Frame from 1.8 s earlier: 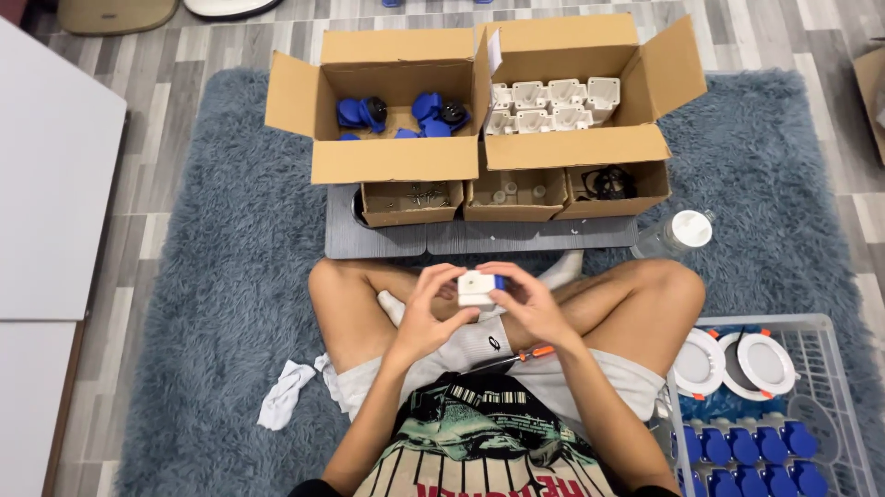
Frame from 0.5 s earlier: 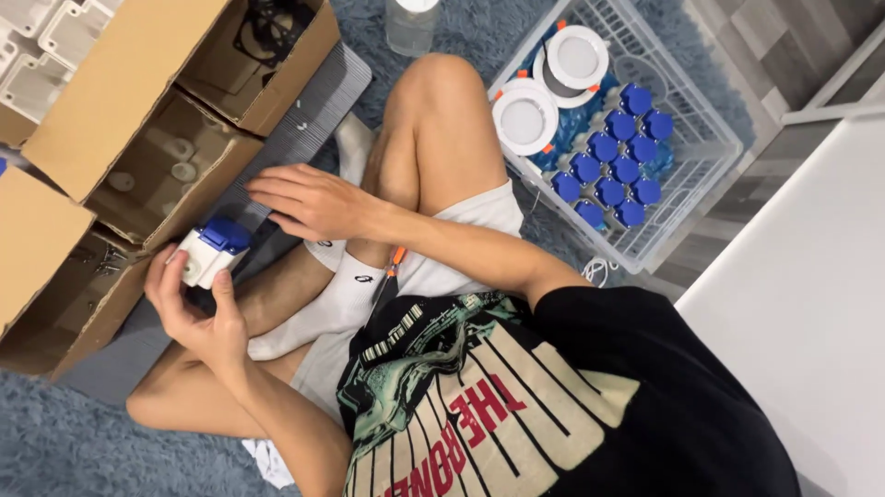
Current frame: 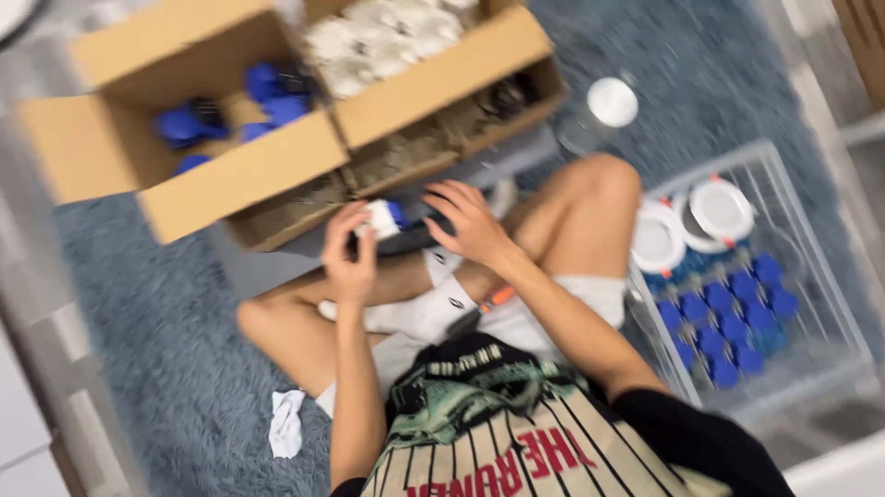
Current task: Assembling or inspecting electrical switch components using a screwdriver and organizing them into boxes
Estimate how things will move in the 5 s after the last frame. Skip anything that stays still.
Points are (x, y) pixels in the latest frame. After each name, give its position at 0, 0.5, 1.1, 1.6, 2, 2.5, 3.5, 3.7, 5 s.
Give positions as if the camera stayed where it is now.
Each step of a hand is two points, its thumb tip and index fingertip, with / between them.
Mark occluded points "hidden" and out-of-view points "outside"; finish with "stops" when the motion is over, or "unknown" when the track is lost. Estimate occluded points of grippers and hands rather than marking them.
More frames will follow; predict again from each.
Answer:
left hand: (371, 226)/(371, 216) (385, 232)/(381, 220) (398, 231)/(376, 232) (388, 238)/(376, 230) (381, 243)/(382, 229) (389, 239)/(375, 227) (379, 241)/(379, 225) (385, 235)/(376, 227) (377, 244)/(379, 226)
right hand: (426, 221)/(423, 196) (398, 246)/(391, 200) (398, 247)/(388, 211) stops

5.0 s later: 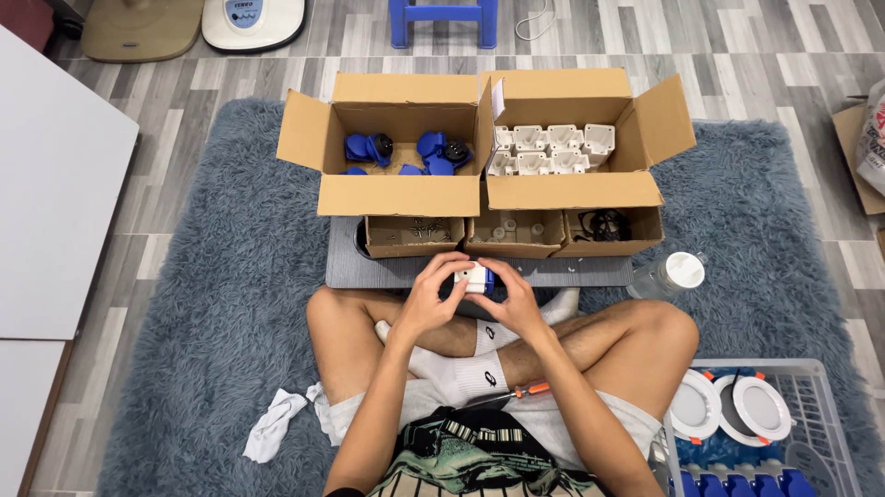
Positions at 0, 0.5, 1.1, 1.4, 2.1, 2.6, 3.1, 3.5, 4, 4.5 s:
white and blue electrical socket: (474, 279) (472, 277) (472, 278) (472, 278) (479, 282) (475, 281) (469, 277) (469, 278) (462, 280) (452, 281)
orange-handled screwdriver: (513, 393) (513, 393) (513, 393) (513, 393) (513, 393) (513, 393) (513, 393) (506, 396) (549, 332) (545, 308)
left hand: (464, 281)/(474, 266) (476, 278)/(463, 265) (472, 279)/(468, 268) (478, 277)/(463, 271) (486, 242)/(502, 225) (488, 289)/(484, 269) (482, 284)/(478, 269) (482, 287)/(475, 270) (476, 293)/(471, 271) (465, 295)/(460, 273)
right hand: (469, 295)/(479, 261) (468, 295)/(478, 261) (467, 295)/(477, 261) (468, 295)/(478, 262) (465, 296)/(479, 265) (477, 294)/(484, 258) (534, 378)/(536, 370) (526, 401)/(524, 381) (581, 334)/(577, 319) (592, 312)/(586, 303)

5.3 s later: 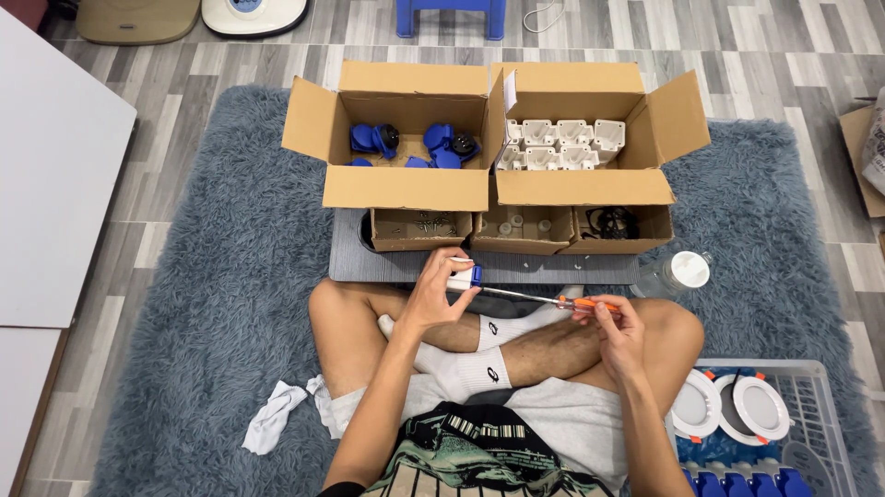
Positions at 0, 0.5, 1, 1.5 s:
right hand: (601, 304)/(594, 297) (583, 309)/(584, 298) (584, 305)/(577, 303) (583, 301)/(574, 301)

